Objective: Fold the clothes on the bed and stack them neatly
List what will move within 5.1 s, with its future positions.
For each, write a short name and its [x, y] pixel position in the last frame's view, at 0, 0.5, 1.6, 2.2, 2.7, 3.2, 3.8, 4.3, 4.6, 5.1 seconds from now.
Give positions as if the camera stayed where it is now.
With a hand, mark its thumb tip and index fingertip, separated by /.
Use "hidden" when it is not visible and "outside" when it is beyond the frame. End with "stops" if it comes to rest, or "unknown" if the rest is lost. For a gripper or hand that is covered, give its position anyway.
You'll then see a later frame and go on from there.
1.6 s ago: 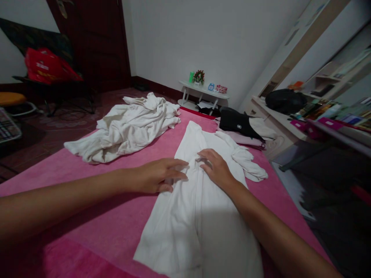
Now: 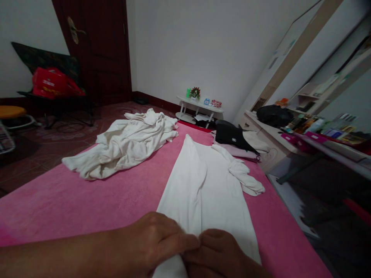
white long-sleeved top: [206, 201] [199, 201] [201, 187] [202, 190] [208, 194] [208, 194] [207, 198] [205, 199] stops
left hand: outside/[204, 252] [180, 191]/[189, 171] [195, 182]/[197, 168] [195, 181]/[197, 169] [195, 182]/[197, 170] [194, 180]/[200, 173] [201, 192]/[207, 194] [202, 193]/[205, 195] [202, 193]/[204, 195] [201, 191]/[208, 190]
right hand: outside [206, 188]/[207, 173] [193, 148]/[188, 145] [193, 151]/[183, 142] [225, 165]/[229, 159] [262, 137]/[256, 138] [226, 184]/[222, 172] [217, 183]/[217, 180] [217, 188]/[212, 171] [210, 159]/[209, 134]

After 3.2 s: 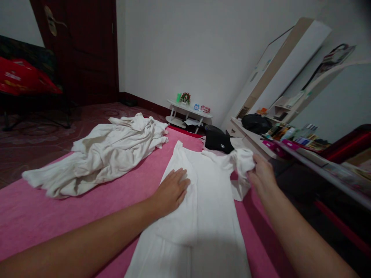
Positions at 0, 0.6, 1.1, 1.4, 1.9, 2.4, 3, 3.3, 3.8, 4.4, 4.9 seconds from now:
white long-sleeved top: [199, 205] [198, 208] [196, 209] [195, 210] [196, 215] [193, 213] [189, 210] [184, 204] [186, 205] stops
left hand: [185, 191]/[190, 182] [192, 204]/[197, 205] [193, 205]/[196, 207] [193, 205]/[195, 207] [192, 203]/[198, 201] [176, 177]/[182, 172] [191, 138]/[193, 138] [176, 143]/[179, 144] [201, 188]/[202, 176] stops
right hand: [248, 146]/[243, 146] [215, 192]/[211, 180] [207, 192]/[207, 188] [208, 196]/[202, 179] [202, 173]/[200, 146] [243, 259]/[258, 273] [219, 260]/[233, 269] outside/[183, 264] [205, 180]/[203, 181] [203, 153]/[200, 151] [204, 145]/[203, 147]

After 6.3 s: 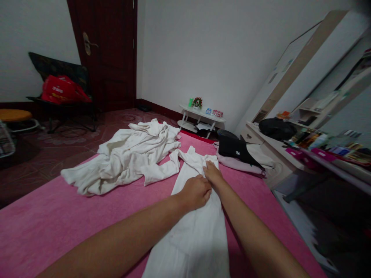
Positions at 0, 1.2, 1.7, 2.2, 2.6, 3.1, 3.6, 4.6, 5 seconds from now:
white long-sleeved top: [197, 216] [194, 220] [195, 220] [195, 205] [194, 207] [195, 202] [195, 206] [190, 233] [195, 233]
left hand: [210, 191]/[209, 193] [204, 169]/[204, 169] [208, 198]/[211, 195] [196, 169]/[195, 167] [196, 166]/[194, 166] [195, 167]/[195, 166] [193, 166]/[194, 166] [193, 188]/[197, 178] [195, 208]/[203, 195]
right hand: [204, 166]/[206, 161] [211, 167]/[210, 163] [208, 167]/[208, 160] [204, 158]/[207, 160] [220, 162]/[218, 160] [212, 156]/[213, 152] [215, 158]/[214, 156] outside [240, 223]/[230, 222]

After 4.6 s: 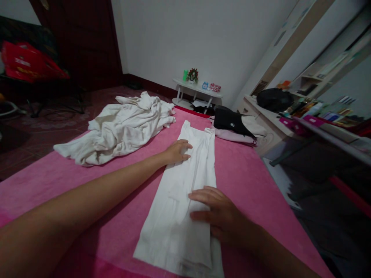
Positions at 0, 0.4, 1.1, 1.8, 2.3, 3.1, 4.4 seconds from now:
white long-sleeved top: [185, 189] [189, 187] [188, 186] [196, 185] [195, 183] [196, 177] [192, 183]
left hand: [188, 157]/[192, 148] [190, 171]/[196, 160] [191, 166]/[200, 164] [188, 206]/[198, 211] [195, 194]/[205, 196] [196, 207]/[205, 211] [165, 178]/[186, 179]
right hand: [208, 220]/[192, 217] [227, 173]/[219, 174] [241, 175]/[234, 169] [210, 236]/[192, 230] [213, 213]/[207, 212] [218, 218]/[211, 214] [223, 208]/[205, 195]

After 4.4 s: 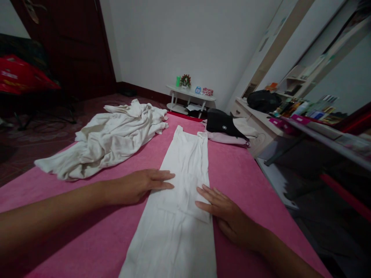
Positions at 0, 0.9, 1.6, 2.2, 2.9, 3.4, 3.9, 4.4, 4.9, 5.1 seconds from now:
white long-sleeved top: [183, 192] [195, 167] [195, 165] [189, 158] [192, 165] [186, 160] [186, 164] [187, 164] [203, 117] [187, 153]
left hand: [155, 188]/[176, 187] [174, 158]/[175, 162] [190, 159]/[187, 163] [195, 166]/[198, 163] [195, 151]/[189, 143] [178, 187]/[181, 175] [167, 166]/[171, 163] [176, 154]/[170, 139] [181, 121]/[180, 101] [164, 162]/[173, 165]
right hand: [216, 215]/[196, 203] [212, 165]/[210, 161] [203, 150]/[206, 148] [202, 152]/[195, 151] [196, 145]/[200, 139] [194, 176]/[193, 162] [204, 163]/[201, 153] [199, 147]/[202, 142] [220, 126]/[222, 117] [216, 174]/[204, 165]

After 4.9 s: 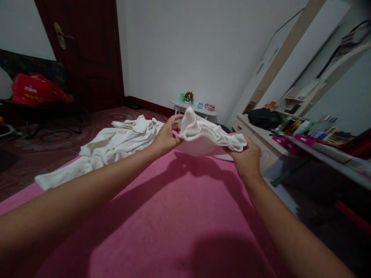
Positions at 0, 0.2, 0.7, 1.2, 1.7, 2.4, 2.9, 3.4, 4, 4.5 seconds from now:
white long-sleeved top: [208, 137] [191, 173] [191, 175] [190, 173] [199, 169] [232, 160] [278, 155] [242, 158] [238, 164] [246, 164]
left hand: [185, 141]/[185, 121] [166, 182]/[176, 186] [195, 173]/[195, 159] [184, 167]/[177, 155] [206, 193]/[206, 185] [202, 192]/[207, 190] stops
right hand: [225, 147]/[226, 139] [221, 197]/[207, 186] [196, 165]/[198, 155] [200, 165]/[210, 160] [201, 158]/[205, 155] [233, 157]/[227, 149] [272, 152]/[269, 147] [249, 163]/[248, 154] [248, 173]/[239, 158] [236, 168]/[229, 157]

